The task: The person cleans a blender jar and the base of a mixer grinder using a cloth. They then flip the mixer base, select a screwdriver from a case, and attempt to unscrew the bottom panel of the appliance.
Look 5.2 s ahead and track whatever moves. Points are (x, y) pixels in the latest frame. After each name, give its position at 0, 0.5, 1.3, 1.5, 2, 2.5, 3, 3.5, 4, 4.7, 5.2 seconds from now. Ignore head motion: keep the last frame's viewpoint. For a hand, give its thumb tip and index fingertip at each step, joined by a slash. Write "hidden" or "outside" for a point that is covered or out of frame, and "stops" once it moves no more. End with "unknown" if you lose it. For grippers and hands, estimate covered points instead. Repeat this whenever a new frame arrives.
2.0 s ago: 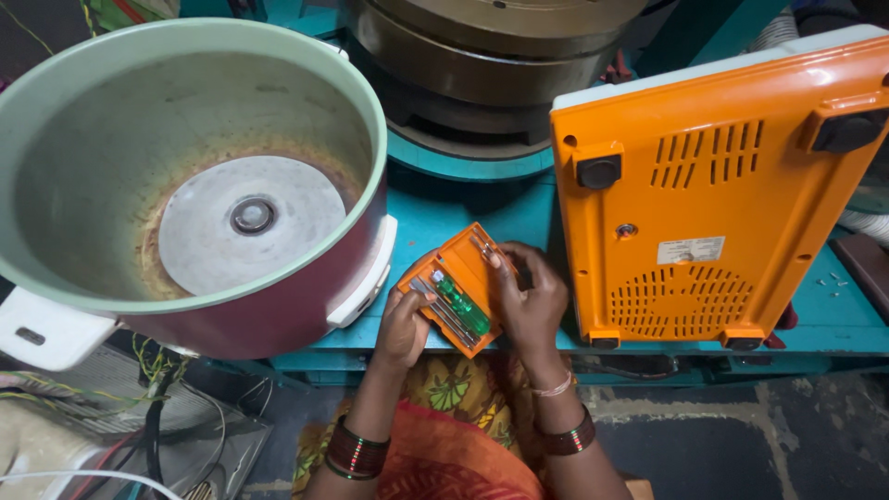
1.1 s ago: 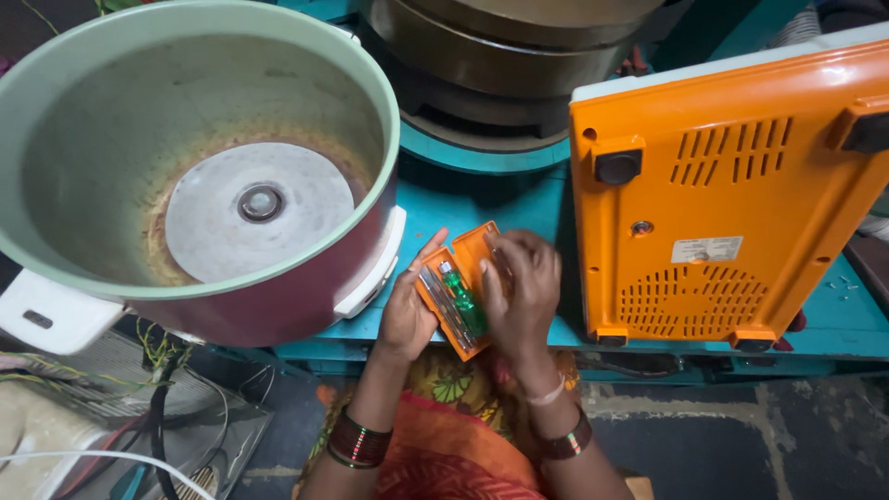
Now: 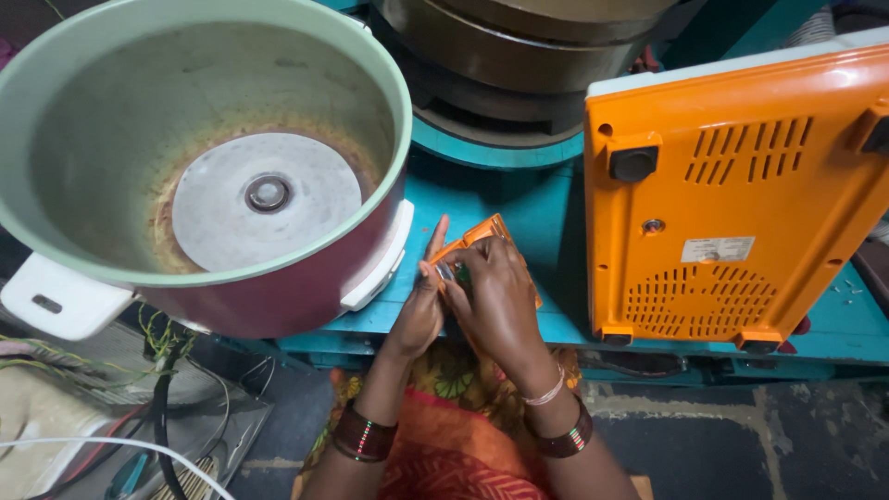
green screwdriver handle: (460, 276) (462, 277) (469, 282) (468, 282) (466, 279) (464, 276) (458, 263) (460, 261) (460, 257) (467, 270) (472, 279)
left hand: (418, 261)/(444, 220) (414, 260)/(437, 220) (404, 247)/(428, 213) (402, 246)/(426, 214) (409, 243)/(434, 218) (410, 246)/(435, 218) (406, 247)/(430, 214) stops
right hand: (444, 280)/(452, 259) (445, 284)/(446, 261) (470, 315)/(472, 272) (476, 338)/(472, 290) (479, 333)/(464, 284) (475, 322)/(460, 286) (464, 323)/(461, 276) (452, 291)/(448, 260) (442, 279)/(429, 248) (444, 263)/(449, 247) (526, 260)/(517, 244)

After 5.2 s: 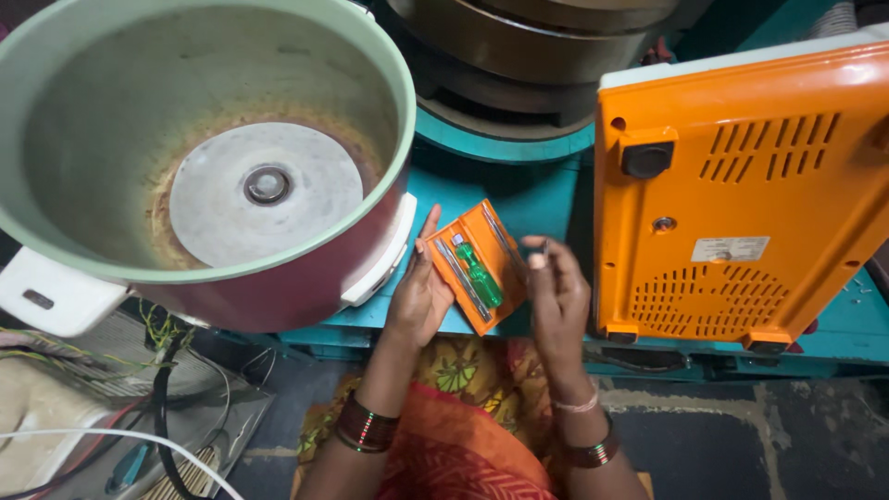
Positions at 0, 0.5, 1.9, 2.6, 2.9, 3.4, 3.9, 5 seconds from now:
green screwdriver handle: (478, 275) (474, 259) (513, 327) (535, 333) (532, 338) (511, 315) (456, 307) (490, 283)
long metal screwdriver bit: (524, 253) hidden hidden hidden hidden hidden hidden (568, 315)
left hand: (416, 241)/(435, 208) (422, 242)/(443, 210) (442, 239)/(424, 216) (482, 279)/(450, 240) (531, 351)/(536, 317) (508, 328)/(506, 295) (468, 315)/(463, 284) (486, 293)/(488, 263)
right hand: (534, 257)/(526, 241) (463, 269)/(468, 234) (535, 306)/(539, 297) (571, 320)/(573, 298) (571, 323)/(572, 290) (535, 323)/(527, 292) (498, 342)/(503, 336) (582, 319)/(563, 302)

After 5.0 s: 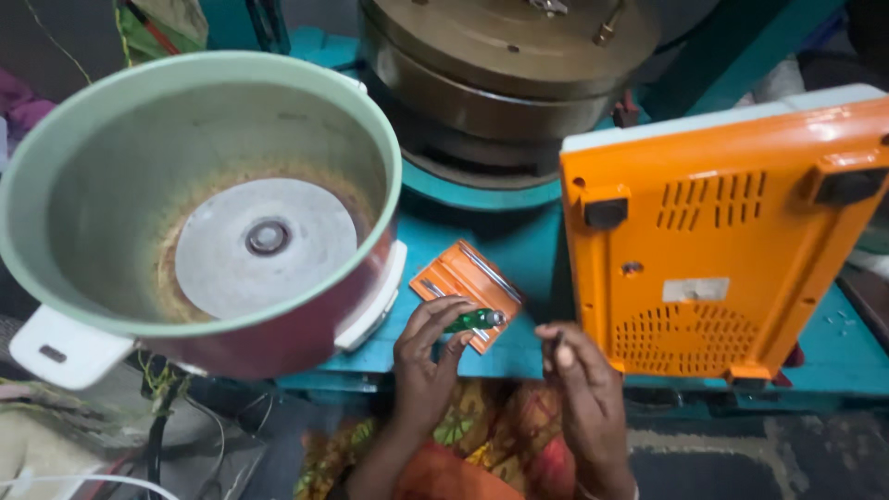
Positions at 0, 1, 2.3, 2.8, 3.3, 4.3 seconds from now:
green screwdriver handle: (472, 321) (451, 323) (491, 328) (489, 317) (475, 313) (469, 332)
long metal screwdriver bit: (547, 347) hidden hidden hidden (592, 323) (577, 266)
left hand: (469, 330)/(469, 302) (450, 330)/(451, 302) (491, 332)/(493, 302) (487, 325)/(490, 296) (477, 324)/(474, 289) (481, 344)/(477, 309)
right hand: (561, 351)/(542, 335) (446, 329)/(464, 307) (492, 339)/(534, 306) (491, 337)/(511, 302) (597, 326)/(582, 298) (602, 265)/(605, 232)

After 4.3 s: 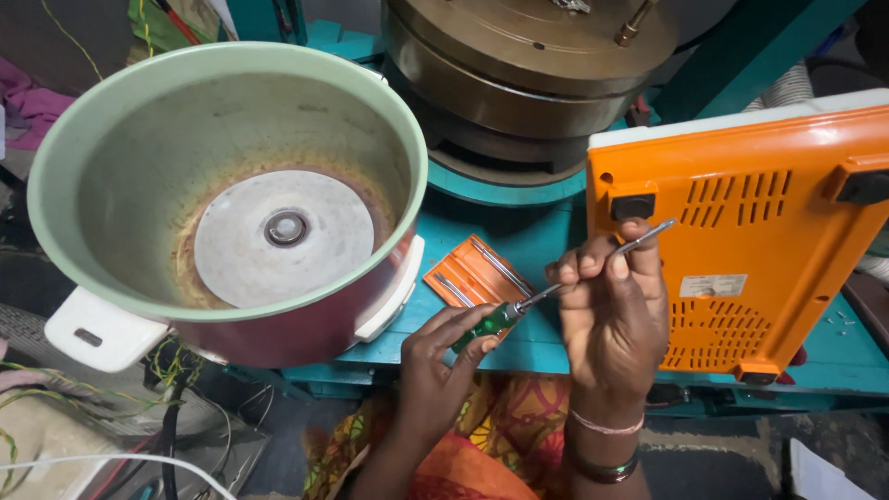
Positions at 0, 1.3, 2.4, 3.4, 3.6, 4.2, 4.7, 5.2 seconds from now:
green screwdriver handle: (486, 326) (488, 339) (481, 350) (489, 346) (489, 347) (477, 345) (477, 343) (498, 355)
long metal screwdriver bit: (597, 262) (603, 268) (601, 325) (602, 319) (602, 321) (591, 313) (584, 321) (606, 333)
left hand: (498, 338)/(494, 304) (494, 345)/(499, 324) (500, 359)/(491, 326) (506, 358)/(496, 321) (506, 359)/(496, 324) (498, 356)/(489, 322) (492, 355)/(485, 322) (501, 362)/(504, 342)
right hand: (622, 261)/(625, 229) (621, 264)/(617, 252) (753, 298)/(662, 343) (718, 298)/(641, 339) (722, 301)/(640, 343) (594, 319)/(575, 319) (582, 319)/(571, 308) (723, 320)/(648, 344)

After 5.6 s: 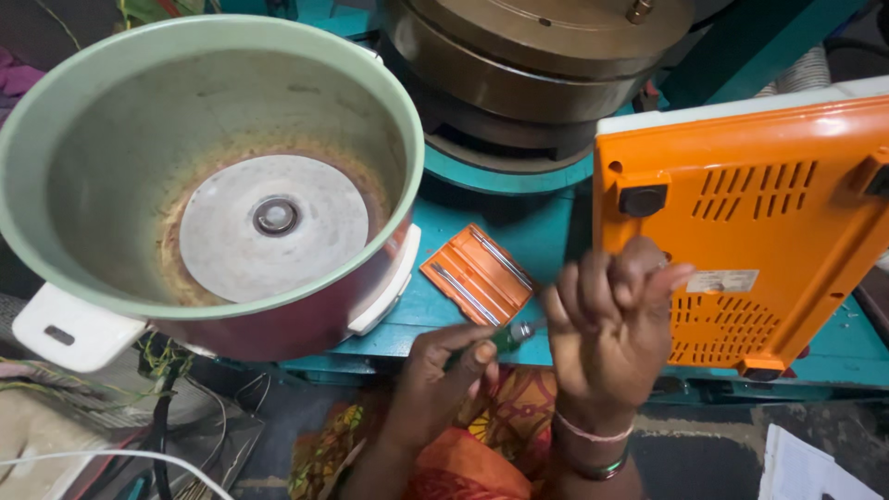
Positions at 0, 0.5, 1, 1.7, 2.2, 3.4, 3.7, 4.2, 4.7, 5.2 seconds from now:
green screwdriver handle: (493, 344) (493, 334) (495, 352) (472, 331) (474, 336) (467, 330) (467, 331) (472, 333) (480, 348) (498, 352)
long metal screwdriver bit: (604, 303) (614, 309) (609, 323) (589, 297) (592, 302) (581, 294) (581, 296) (581, 302) (596, 312) (576, 283)
left hand: (492, 349)/(509, 337) (506, 344)/(495, 312) (487, 348)/(505, 341) (491, 342)/(484, 308) (493, 345)/(491, 311) (487, 340)/(482, 306) (485, 343)/(481, 309) (487, 344)/(480, 310) (491, 354)/(492, 329) (489, 346)/(518, 351)
right hand: (702, 278)/(631, 311) (712, 304)/(643, 321) (712, 308)/(638, 339) (495, 335)/(506, 310) (512, 350)/(515, 292) (540, 327)/(508, 285) (518, 321)/(497, 301) (513, 345)/(497, 301) (513, 350)/(497, 331) (519, 330)/(500, 314)

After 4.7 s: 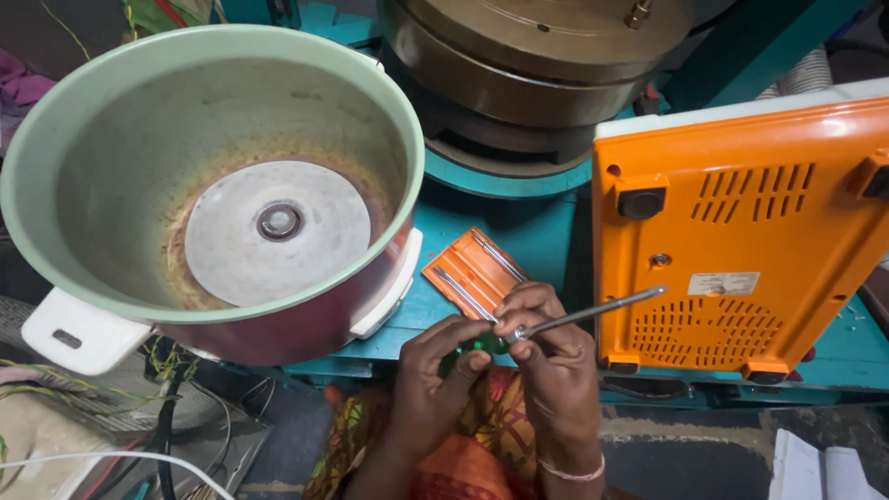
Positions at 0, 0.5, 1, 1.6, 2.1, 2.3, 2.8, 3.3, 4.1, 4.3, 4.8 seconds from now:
green screwdriver handle: (481, 347) (499, 352) (516, 369) (784, 373) outside outside outside outside outside outside outside
long metal screwdriver bit: (594, 310) (575, 281) (567, 258) outside outside outside outside outside outside outside outside
left hand: (491, 353)/(493, 329) (490, 346)/(519, 351) (528, 387)/(498, 311) (668, 363)/(673, 311) (820, 216)/(840, 141) (847, 197)/(863, 99) (823, 214)/(836, 103) (821, 216)/(839, 105) (828, 218)/(842, 105) stops
right hand: (512, 349)/(497, 331) (519, 329)/(500, 314) (521, 384)/(515, 362) outside outside outside outside outside outside outside outside

